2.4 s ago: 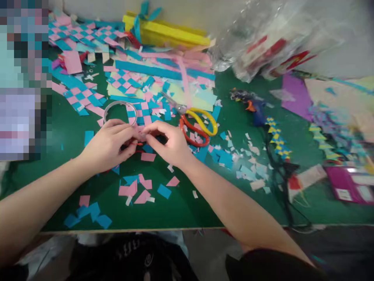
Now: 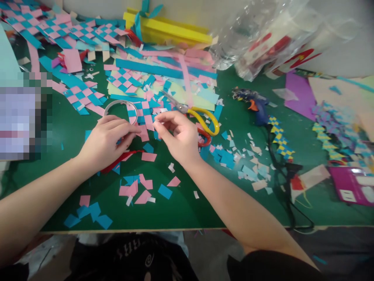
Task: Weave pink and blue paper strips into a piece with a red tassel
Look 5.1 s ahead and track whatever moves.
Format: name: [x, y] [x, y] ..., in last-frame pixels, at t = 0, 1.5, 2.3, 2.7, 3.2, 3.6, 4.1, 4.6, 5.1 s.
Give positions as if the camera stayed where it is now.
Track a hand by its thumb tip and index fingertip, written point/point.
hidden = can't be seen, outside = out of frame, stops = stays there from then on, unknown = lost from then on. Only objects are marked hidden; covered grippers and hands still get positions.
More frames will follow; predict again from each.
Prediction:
right hand: [156, 124]/[155, 121] [150, 130]/[147, 133] [151, 133]/[148, 123] [146, 137]/[145, 123] [146, 138]/[144, 124] [146, 138]/[142, 124] [146, 138]/[141, 127] stops

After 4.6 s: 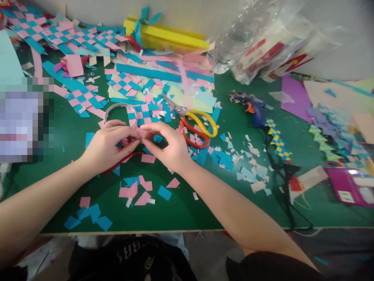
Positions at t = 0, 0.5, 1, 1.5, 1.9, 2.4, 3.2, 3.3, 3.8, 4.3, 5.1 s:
right hand: [146, 140]/[139, 131] [146, 140]/[140, 130] [146, 139]/[141, 129] [145, 140]/[140, 129] [143, 141]/[137, 136] [143, 142]/[136, 138] [143, 142]/[136, 139] [142, 142]/[135, 139] [141, 142]/[136, 139] [141, 142]/[136, 139] [142, 142]/[139, 142]

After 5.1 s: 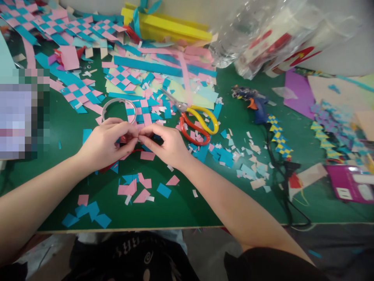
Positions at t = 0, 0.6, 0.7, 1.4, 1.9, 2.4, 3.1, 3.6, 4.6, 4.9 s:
left hand: [134, 139]/[135, 140] [132, 141]/[132, 143] [133, 140]/[133, 144] [135, 138]/[137, 135] [135, 136]/[139, 134] [132, 132]/[135, 133] [132, 134]/[136, 136] [128, 130]/[133, 132] [107, 114]/[114, 118] [110, 115]/[117, 120]
right hand: [140, 139]/[137, 139] [139, 141]/[136, 141] [140, 141]/[136, 141] [140, 139]/[137, 139] [147, 135]/[148, 141] [154, 132]/[153, 139] [139, 137]/[138, 140] [146, 132]/[143, 137] [215, 76]/[206, 63] [205, 77]/[206, 78]

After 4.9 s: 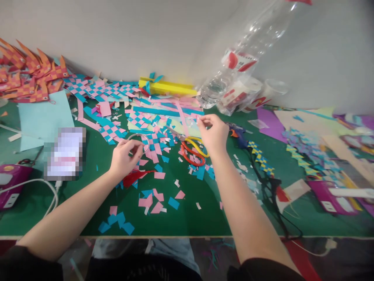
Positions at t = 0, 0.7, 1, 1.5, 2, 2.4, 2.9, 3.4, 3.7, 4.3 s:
long blue paper strip: [164, 112] [164, 112] [164, 112] [161, 112] [156, 120] [153, 119] [133, 120] [152, 132] [149, 131] [153, 128]
left hand: [139, 147]/[142, 149] [143, 148]/[145, 151] [143, 149]/[145, 151] [145, 150]/[146, 153] [146, 152]/[147, 154] [147, 152]/[148, 154] [146, 153]/[148, 155] [148, 155]/[143, 162] [147, 153]/[139, 162] [146, 152]/[137, 161]
right hand: [198, 121]/[198, 121] [197, 121]/[200, 110] [173, 114]/[166, 108] [166, 114]/[161, 111] [172, 110]/[163, 107] [166, 114]/[161, 116] [149, 137]/[148, 138] [155, 153]/[155, 152] [181, 145]/[177, 142] [187, 144]/[185, 140]

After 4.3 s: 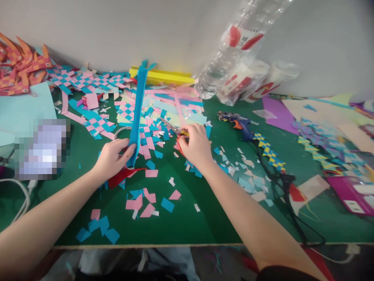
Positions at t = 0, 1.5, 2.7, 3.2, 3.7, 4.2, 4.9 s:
long blue paper strip: [138, 116] [129, 116] [128, 115] [119, 111] [114, 110] [92, 97] [85, 108]
scissors with red and yellow handles: [183, 136] [181, 138] [183, 137] [170, 145] [168, 149] [164, 155] [166, 149]
left hand: [133, 146]/[122, 157] [127, 136]/[125, 151] [126, 138]/[122, 151] [119, 132]/[119, 148] [116, 131]/[118, 145] [109, 126]/[114, 138] [119, 129]/[120, 131]
right hand: [183, 137]/[180, 133] [186, 140]/[181, 134] [182, 143]/[190, 135] [171, 154]/[176, 142] [166, 161]/[171, 143] [166, 164]/[167, 145] [167, 160]/[170, 142]

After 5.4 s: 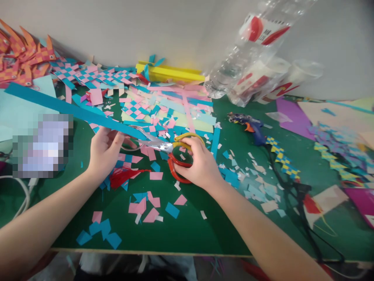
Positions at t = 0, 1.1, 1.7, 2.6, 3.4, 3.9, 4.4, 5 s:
long blue paper strip: [79, 112] [76, 130] [102, 129] [88, 127] [84, 140] [82, 132] [82, 121] [91, 124]
left hand: [126, 131]/[125, 129] [137, 136]/[136, 138] [146, 152]/[146, 155] [135, 136]/[136, 142] [135, 139]/[140, 141] [129, 136]/[137, 140] [132, 136]/[135, 136] [132, 134]/[132, 132]

